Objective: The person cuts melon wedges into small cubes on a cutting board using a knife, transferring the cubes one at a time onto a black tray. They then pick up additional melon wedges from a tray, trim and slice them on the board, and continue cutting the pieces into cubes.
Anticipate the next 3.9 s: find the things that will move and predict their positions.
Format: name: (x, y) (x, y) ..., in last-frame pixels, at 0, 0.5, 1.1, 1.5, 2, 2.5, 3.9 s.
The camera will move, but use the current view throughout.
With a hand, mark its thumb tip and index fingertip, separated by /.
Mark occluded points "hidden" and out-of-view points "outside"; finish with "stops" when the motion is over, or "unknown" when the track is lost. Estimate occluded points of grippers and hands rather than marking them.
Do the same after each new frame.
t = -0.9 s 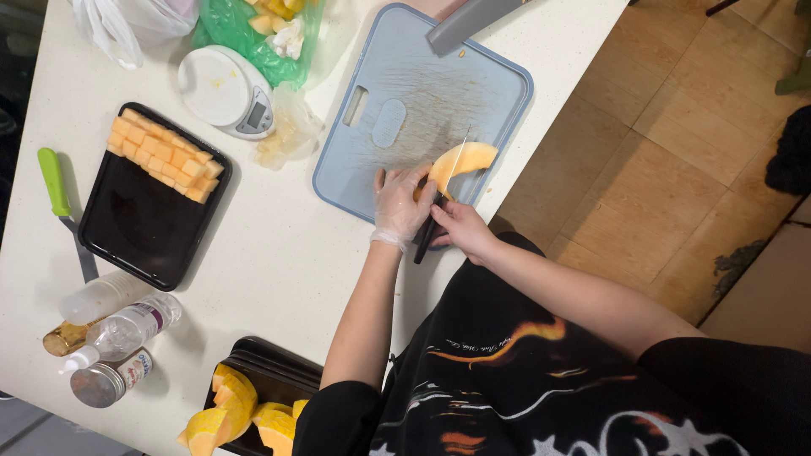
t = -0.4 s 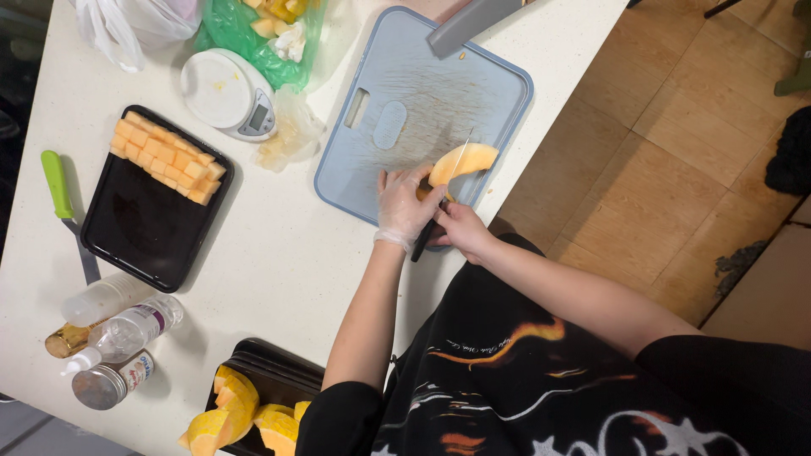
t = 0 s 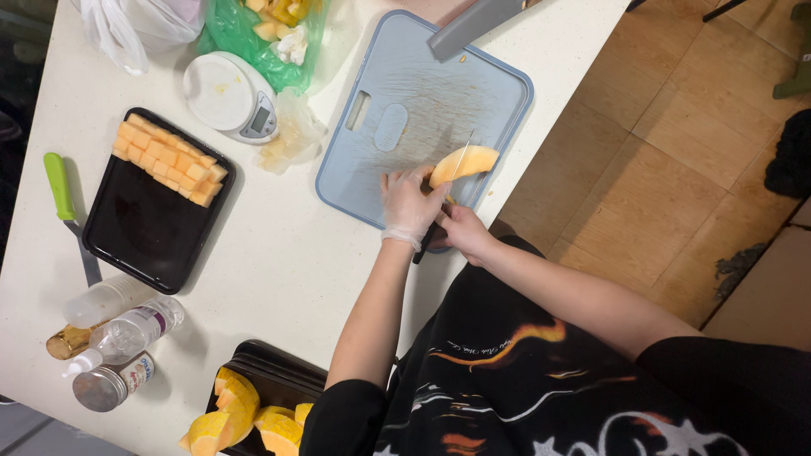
black-handled knife: (445, 199) (446, 194) (442, 210) (416, 316) (549, 155) (540, 57) (527, 75)
peeled melon wedge piece: (446, 168) (446, 167) (445, 165) (445, 165) (444, 169) (441, 170) (392, 161)
left hand: (449, 186)/(433, 171) (448, 185)/(433, 171) (447, 182)/(435, 167) (448, 181)/(433, 167) (435, 193)/(435, 158) (443, 194)/(439, 155) (447, 154)/(434, 129)
right hand: (434, 209)/(425, 214) (434, 211)/(427, 215) (426, 225)/(420, 231) (421, 286)/(413, 299) (539, 175)/(522, 183) (536, 87)/(525, 101) (532, 99)/(524, 109)

